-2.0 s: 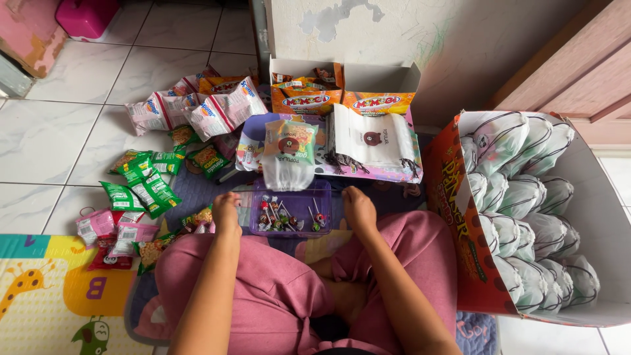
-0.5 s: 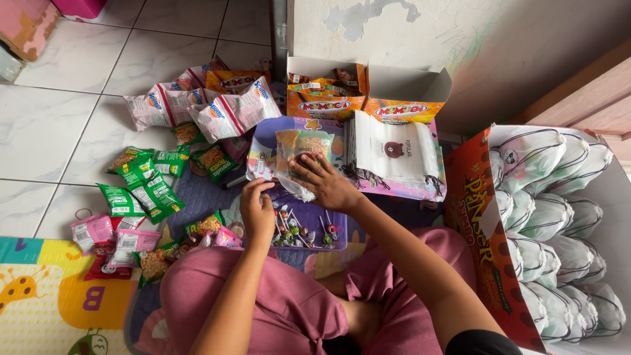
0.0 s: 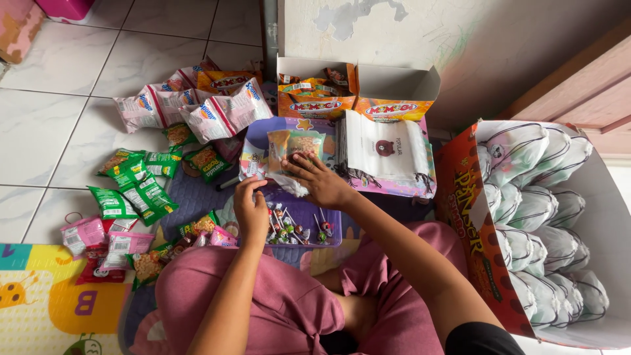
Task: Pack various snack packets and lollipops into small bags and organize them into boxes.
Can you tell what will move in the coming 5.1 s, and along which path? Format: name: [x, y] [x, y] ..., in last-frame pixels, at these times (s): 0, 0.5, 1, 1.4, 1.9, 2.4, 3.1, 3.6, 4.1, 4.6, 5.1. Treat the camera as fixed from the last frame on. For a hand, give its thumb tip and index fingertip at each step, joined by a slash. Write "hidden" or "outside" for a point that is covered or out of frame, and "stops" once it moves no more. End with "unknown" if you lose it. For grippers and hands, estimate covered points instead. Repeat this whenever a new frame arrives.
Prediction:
filled drawstring snack bag: [294, 158] [326, 209] [415, 225] [608, 183] [590, 190] [585, 187] [594, 179] [538, 141] [505, 152] [495, 149] [494, 150]
left hand: [259, 193]/[266, 184] [316, 224]/[287, 180] [407, 237]/[394, 220] [484, 210]/[494, 199] [463, 185]/[473, 179] [452, 181]/[462, 174] [465, 192]/[478, 166] [459, 187]/[468, 175] [478, 176]/[471, 169] [469, 168]/[464, 160] [486, 165]/[488, 159]
right hand: [298, 195]/[285, 173] [349, 201]/[341, 211] [417, 260]/[433, 223] [586, 208]/[621, 191] [566, 212]/[592, 194] [566, 208]/[588, 193] [573, 196]/[579, 184] [524, 159]/[540, 149] [509, 166]/[529, 158] [498, 169]/[516, 163] [490, 172]/[508, 165]

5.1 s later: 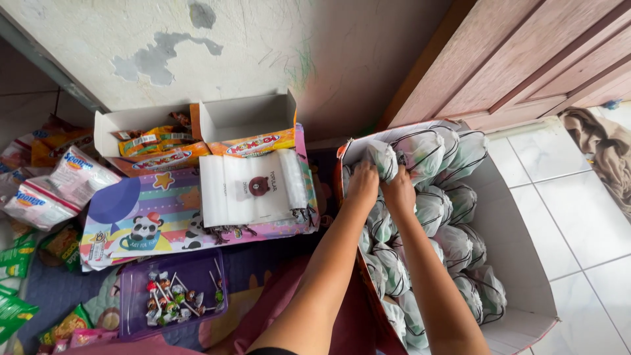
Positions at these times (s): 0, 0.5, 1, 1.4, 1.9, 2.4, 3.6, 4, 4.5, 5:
translucent bear-print drawstring bag: [255, 186] [255, 186] [255, 186] [251, 193] [202, 207] [143, 205] [154, 209] stops
green Garuda Rosta packet: [61, 246] [61, 246] [61, 246] [61, 246] [61, 246] [61, 246] [65, 248] [15, 263] [50, 264] [182, 305]
left hand: [373, 178]/[374, 171] [345, 203]/[347, 168] [210, 271]/[218, 253] [183, 284]/[190, 265] [154, 292]/[159, 275] [67, 301]/[62, 282] [96, 259]/[56, 248] [30, 272]/outside [36, 295]/[37, 276] [113, 352]/[135, 305]
right hand: [381, 183]/[396, 172] [403, 211]/[403, 196] [285, 231]/[274, 203] [263, 219]/[262, 217] [166, 208]/[168, 208] [148, 227]/[141, 210] [162, 314]/[149, 309] [196, 299]/[174, 293] [192, 315]/[183, 288] [208, 285]/[217, 295]

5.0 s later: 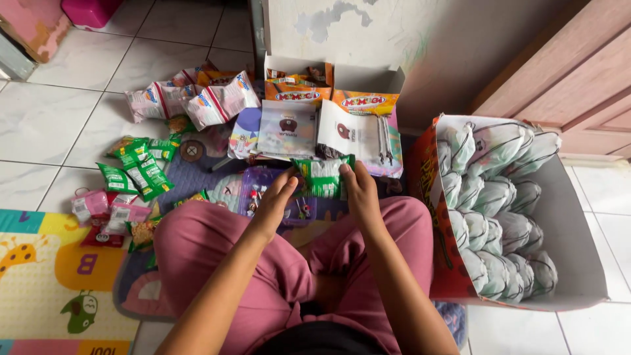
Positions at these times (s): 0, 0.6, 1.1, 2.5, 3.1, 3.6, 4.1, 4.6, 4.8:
green Garuda Rosta packet: [323, 177] [324, 169] [296, 165] [296, 192] [308, 194] [361, 118] stops
pink Hello Panda packet: [210, 209] [210, 209] [210, 209] [210, 209] [210, 209] [210, 209] [210, 209] [207, 212] [196, 197]
left hand: [295, 176]/[298, 164] [296, 153]/[288, 167] [297, 164]/[276, 154] [296, 194]/[293, 189] [308, 200]/[305, 193] [217, 176]/[218, 162] [179, 208]/[183, 197] [209, 210]/[205, 205] [194, 193]/[188, 192]
right hand: [344, 168]/[344, 181] [350, 158]/[346, 158] [298, 199]/[292, 190] [309, 169]/[323, 182] [315, 190]/[325, 189] [362, 118]/[364, 92] [364, 145]/[352, 134] [353, 161]/[341, 152] [358, 161]/[345, 152]

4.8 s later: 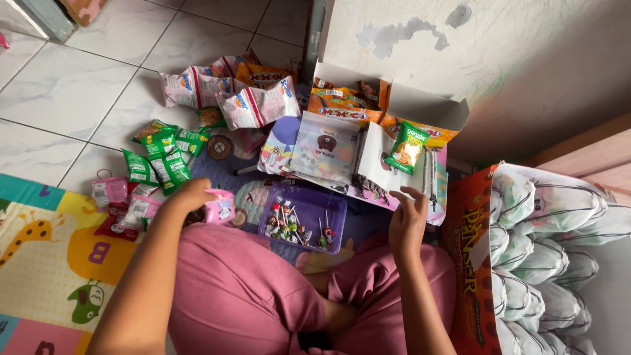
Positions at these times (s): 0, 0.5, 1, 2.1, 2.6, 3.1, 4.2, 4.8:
pink Hello Panda packet: [218, 206] [296, 192] [343, 216] [360, 230] [371, 242] [360, 216] [415, 163] [414, 167]
left hand: [217, 200]/[210, 197] [282, 187]/[274, 197] [326, 205]/[319, 197] [339, 227]/[336, 240] [359, 243]/[353, 241] [360, 216]/[344, 219] [286, 198]/[288, 193] [308, 211]/[313, 209]
right hand: [402, 206]/[390, 195] [337, 209]/[332, 198] [358, 204]/[356, 205] [382, 205]/[380, 215] [369, 216]/[369, 220] [376, 205]/[378, 201] [422, 158]/[431, 168] [335, 84]/[339, 75]

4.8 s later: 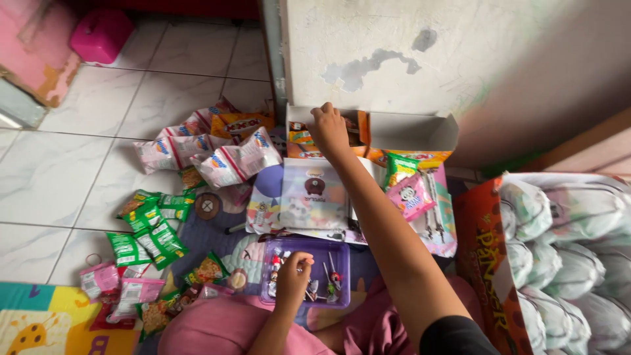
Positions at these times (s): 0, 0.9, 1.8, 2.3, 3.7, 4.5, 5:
small brown-orange snack packet: hidden [357, 237] [352, 291] [353, 287] [390, 217] [389, 216] [391, 221]
left hand: [307, 262]/[311, 258] [305, 253]/[313, 251] [336, 271]/[347, 263] [337, 271]/[345, 250] [255, 260]/[274, 255] [268, 255]/[285, 254] [253, 258]/[270, 254]
right hand: [310, 124]/[314, 113] [375, 231]/[364, 224] [363, 266]/[359, 270] [366, 257]/[360, 267] [399, 224]/[397, 235] [388, 223]/[384, 235] [311, 281]/[310, 272]

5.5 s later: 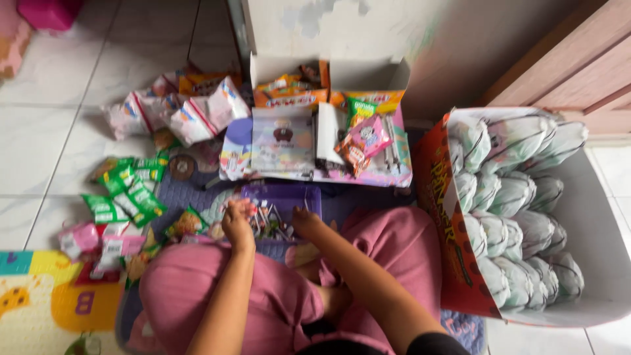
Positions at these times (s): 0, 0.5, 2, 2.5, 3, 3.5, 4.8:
translucent bear-print drawstring bag: [282, 141] [282, 141] [281, 143] [270, 150] [265, 171] [297, 191] [305, 224]
green Garuda Rosta packet: [361, 112] [361, 112] [360, 122] [367, 97] [327, 186] [311, 190] [306, 227]
wrapped lollipop: hidden [288, 221] [344, 138] stops
left hand: [232, 203]/[248, 200] [239, 204]/[254, 202] [279, 180]/[283, 173] [279, 173]/[279, 171] [285, 191]/[284, 190] [328, 212]/[327, 214] [271, 216]/[281, 208]
right hand: [292, 228]/[297, 217] [288, 228]/[287, 223] [373, 111]/[383, 108] [386, 94]/[389, 88] [343, 184]/[348, 183] [326, 206]/[326, 195] [352, 217]/[350, 202]

